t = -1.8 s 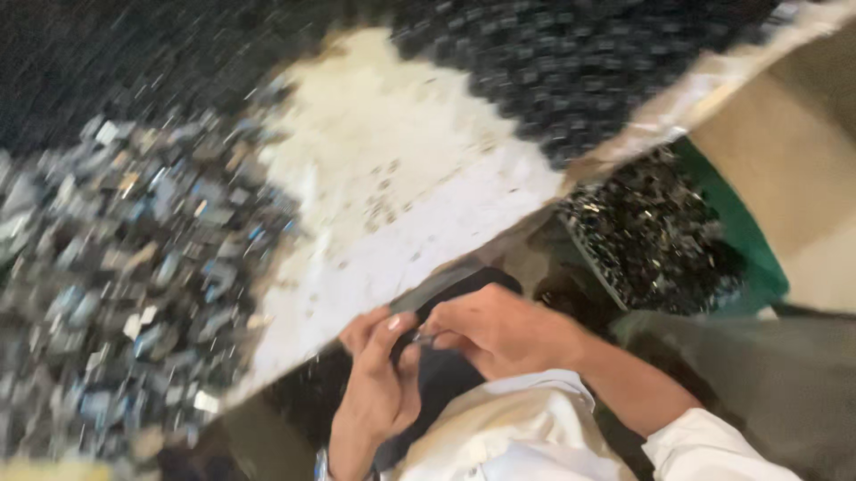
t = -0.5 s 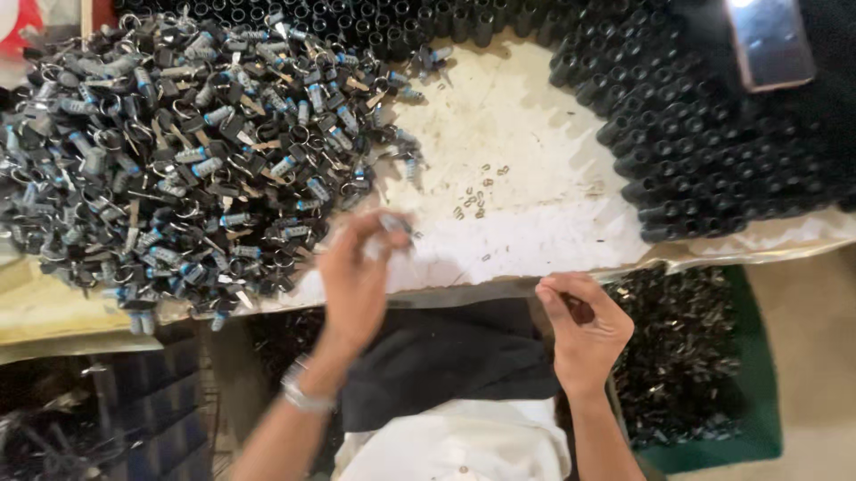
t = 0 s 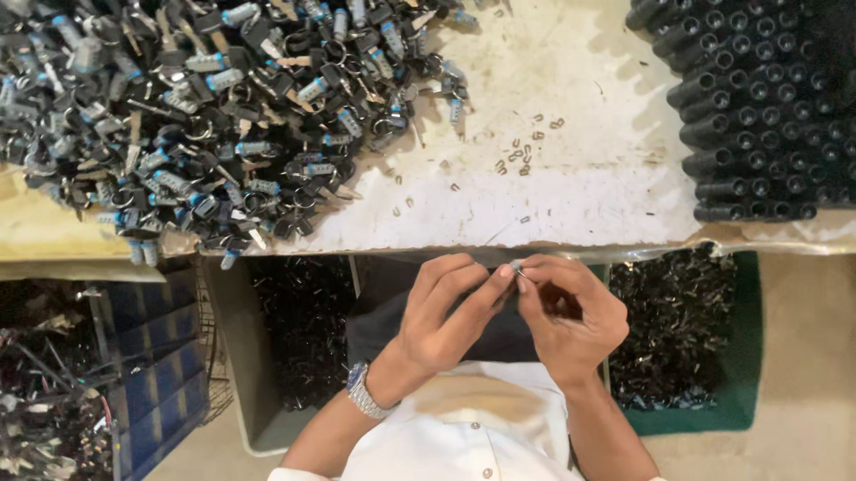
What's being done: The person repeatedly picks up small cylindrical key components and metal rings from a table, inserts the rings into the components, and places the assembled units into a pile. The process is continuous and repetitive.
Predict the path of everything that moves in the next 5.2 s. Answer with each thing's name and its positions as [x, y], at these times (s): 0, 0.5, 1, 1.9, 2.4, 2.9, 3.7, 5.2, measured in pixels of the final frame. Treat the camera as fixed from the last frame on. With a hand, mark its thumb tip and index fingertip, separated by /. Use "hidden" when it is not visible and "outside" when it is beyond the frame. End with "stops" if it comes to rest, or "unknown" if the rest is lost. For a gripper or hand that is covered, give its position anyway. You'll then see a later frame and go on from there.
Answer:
grey and blue lock cylinder with keys: [515, 270] [606, 275] [639, 277] [544, 272] [521, 288] [486, 256] [462, 253] [421, 243]
black tubular lock housing: hidden hidden [619, 71] [502, 241] [489, 209] stops
left hand: [507, 284]/[508, 257] [563, 195]/[582, 191] [642, 93]/[628, 66] [489, 258]/[508, 232] [526, 314]/[528, 285] [478, 268]/[488, 247] [453, 266]/[455, 239] [416, 257]/[416, 231]
right hand: [528, 276]/[539, 270] [619, 280]/[612, 263] [645, 295]/[632, 263] [562, 283]/[576, 292] [542, 296]/[546, 283] [545, 264]/[551, 227] [567, 286]/[566, 278] [558, 205]/[558, 169]

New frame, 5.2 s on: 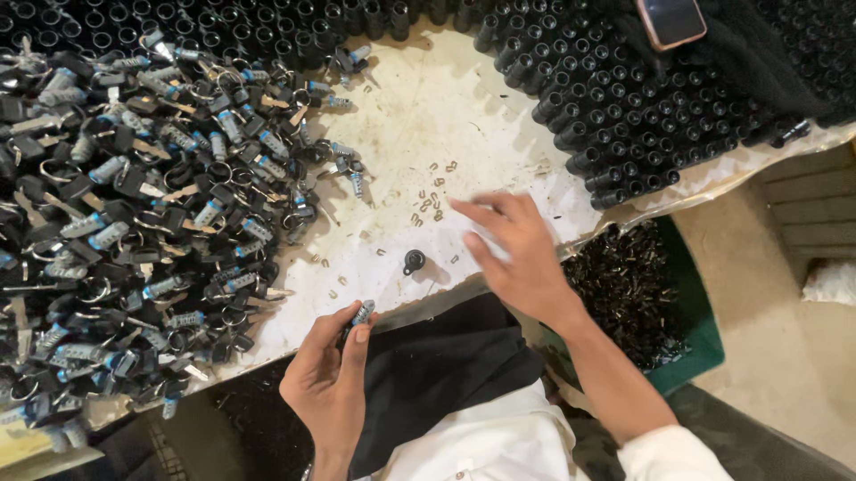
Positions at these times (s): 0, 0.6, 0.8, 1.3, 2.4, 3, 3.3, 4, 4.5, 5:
grey and blue lock cylinder with keys: [361, 315] [320, 320] [346, 322] [388, 332] [427, 341] [402, 318] [409, 310] [453, 312] [473, 317] [468, 304]
black tubular lock housing: [413, 261] [413, 261] [413, 261] [413, 261] [413, 261] [413, 261] [413, 261] [413, 261] [413, 261] [442, 315]
left hand: [360, 330]/[352, 305] [347, 288]/[336, 269] [360, 296]/[350, 282] [376, 306]/[366, 295] [429, 358]/[413, 336] [404, 329]/[387, 309] [415, 320]/[397, 302] [454, 334]/[442, 315] [464, 361]/[449, 315] [441, 327]/[429, 279]
right hand: [470, 239]/[459, 208] [458, 201]/[463, 191] [451, 296]/[450, 288] [436, 335]/[437, 325] [478, 315]/[475, 308] [440, 263]/[435, 217] [483, 225]/[489, 217] [466, 319]/[470, 308] [481, 310]/[474, 297] [489, 313]/[465, 302]

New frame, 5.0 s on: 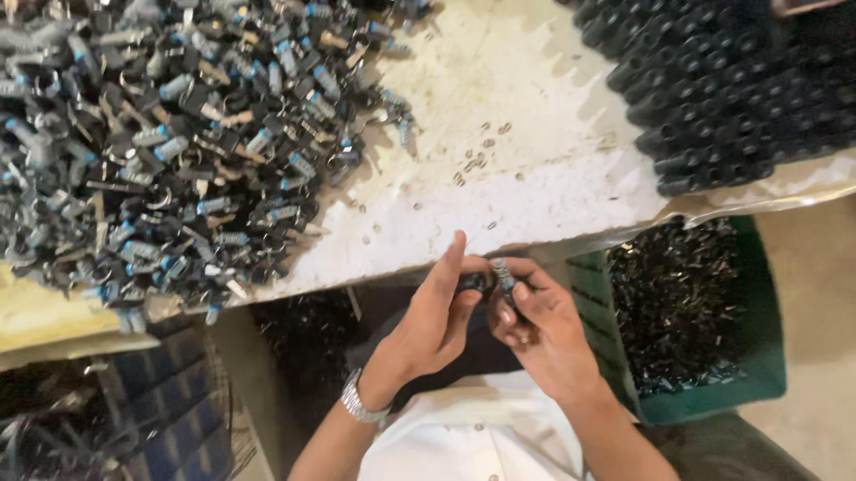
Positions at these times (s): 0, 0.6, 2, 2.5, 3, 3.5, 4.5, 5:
grey and blue lock cylinder with keys: [503, 277] [456, 332] hidden hidden hidden hidden hidden hidden
black tubular lock housing: [473, 282] [439, 330] hidden hidden hidden hidden hidden hidden
grey and blue lock cylinder with keys: [404, 134] [404, 134] [470, 254] [494, 265] [571, 263] [633, 255] [514, 287] hidden
black tubular lock housing: hidden hidden hidden hidden hidden [570, 11] [498, 286] hidden
left hand: [470, 294]/[464, 241] [419, 326]/[422, 317] [471, 270]/[461, 242] [488, 281]/[480, 258] [522, 275]/[532, 274] [584, 28]/[579, 3] [491, 301]/[515, 257] [323, 285]/[326, 265]
right hand: [523, 289]/[500, 273] [462, 337]/[455, 325] [522, 272]/[513, 263] [508, 272]/[512, 267] [585, 259]/[578, 249] [639, 276]/[631, 243] [522, 287]/[524, 272] [506, 221]/[517, 174]

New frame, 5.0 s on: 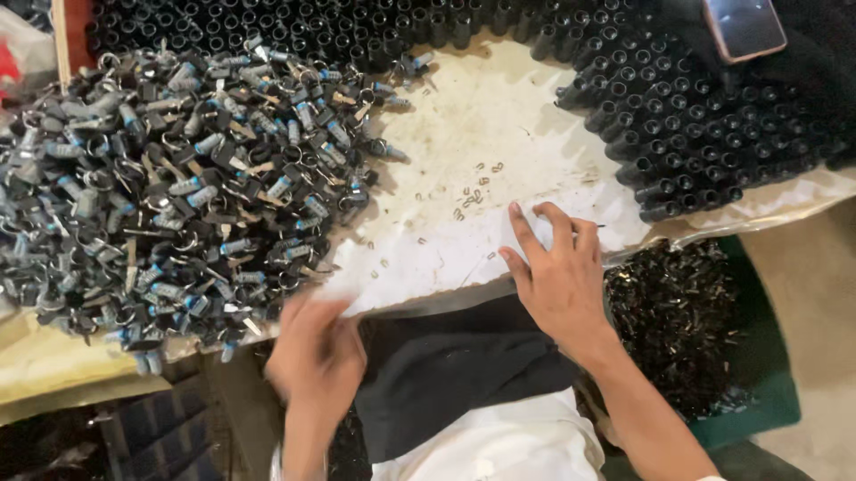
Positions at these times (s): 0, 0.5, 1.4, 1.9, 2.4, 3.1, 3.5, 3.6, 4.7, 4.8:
grey and blue lock cylinder with keys: [385, 150] [403, 155] [517, 294] [572, 294] [612, 275] [487, 321] hidden hidden hidden hidden
black tubular lock housing: hidden hidden hidden hidden [517, 118] [477, 315] [282, 393] hidden hidden hidden
left hand: [336, 319]/[339, 299] [413, 164]/[399, 136] [511, 311]/[504, 293] [546, 305]/[551, 284] [527, 136]/[509, 115] [466, 323]/[472, 310] [283, 382]/[284, 365] [336, 338]/[347, 311] [491, 301]/[482, 272] [492, 301]/[485, 274]
right hand: [504, 252]/[511, 209] [573, 283]/[579, 277] [530, 303]/[537, 299] [585, 290]/[578, 283] [618, 290]/[605, 267] [480, 331]/[489, 319] [484, 240]/[482, 207] [484, 241]/[480, 204] [506, 291]/[510, 283] [509, 293]/[514, 287]

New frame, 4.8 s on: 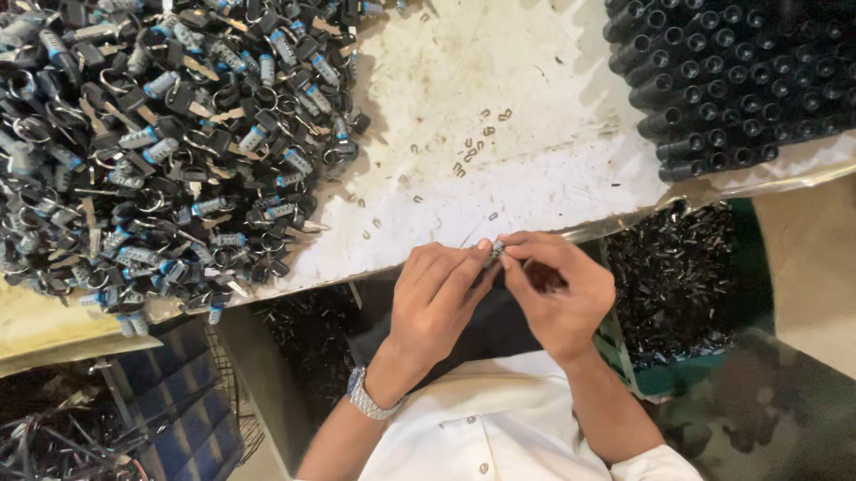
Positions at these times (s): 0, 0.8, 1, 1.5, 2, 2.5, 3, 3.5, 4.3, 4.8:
grey and blue lock cylinder with keys: [495, 250] [644, 223] [657, 235] [585, 239] [509, 272] hidden hidden hidden hidden hidden
black tubular lock housing: hidden hidden [599, 13] [543, 204] [499, 275] hidden hidden hidden hidden hidden
grey and blue lock cylinder with keys: hidden hidden hidden hidden hidden hidden [356, 149] [500, 263] [599, 254] [655, 266]
left hand: [493, 268]/[488, 241] [616, 33]/[623, 8] [624, 32]/[621, 1] [519, 218]/[555, 178] [482, 282]/[505, 249] [309, 345]/[308, 309] [360, 167]/[345, 147] [494, 280]/[482, 264] [595, 274]/[619, 252] [608, 88]/[616, 51]
right hand: [510, 256]/[516, 251] [669, 234]/[636, 202] [671, 256]/[651, 207] [606, 249]/[595, 234] [521, 277]/[518, 266] [475, 211]/[476, 169] [518, 198]/[522, 188] [517, 263]/[523, 255] [596, 261]/[606, 255] [668, 271]/[660, 256]

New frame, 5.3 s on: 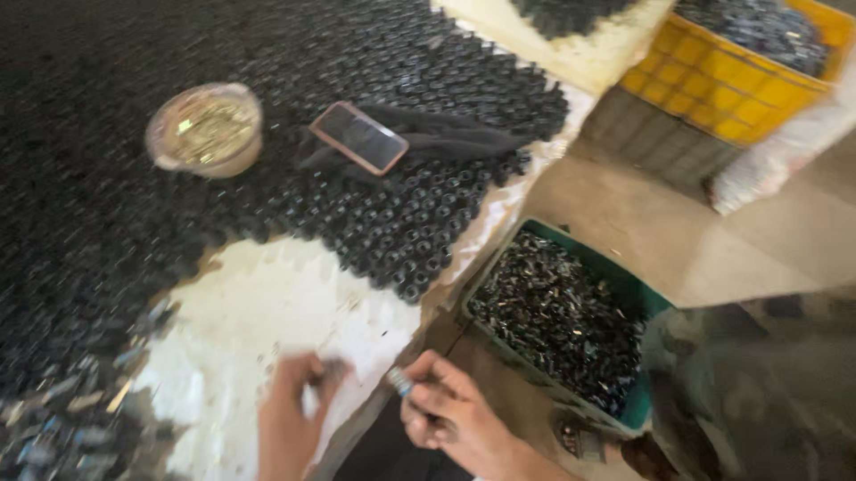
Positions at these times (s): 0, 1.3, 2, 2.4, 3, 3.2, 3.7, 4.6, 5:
grey and blue lock cylinder with keys: hidden hidden outside outside [422, 373] [440, 336] [361, 425] hidden hidden
black tubular lock housing: hidden hidden hidden hidden hidden [332, 254] [323, 440] hidden hidden
left hand: [335, 369]/[317, 376] outside outside outside [333, 272]/[328, 255] [347, 255]/[339, 237] [326, 454]/[308, 402] outside outside
right hand: [419, 392]/[409, 383] [299, 402]/[299, 394] [306, 457]/[296, 448] [310, 477]/[307, 467] [423, 369]/[416, 359] [445, 344]/[435, 327] [380, 429]/[371, 415] [284, 450]/[255, 423] [350, 399]/[344, 390]

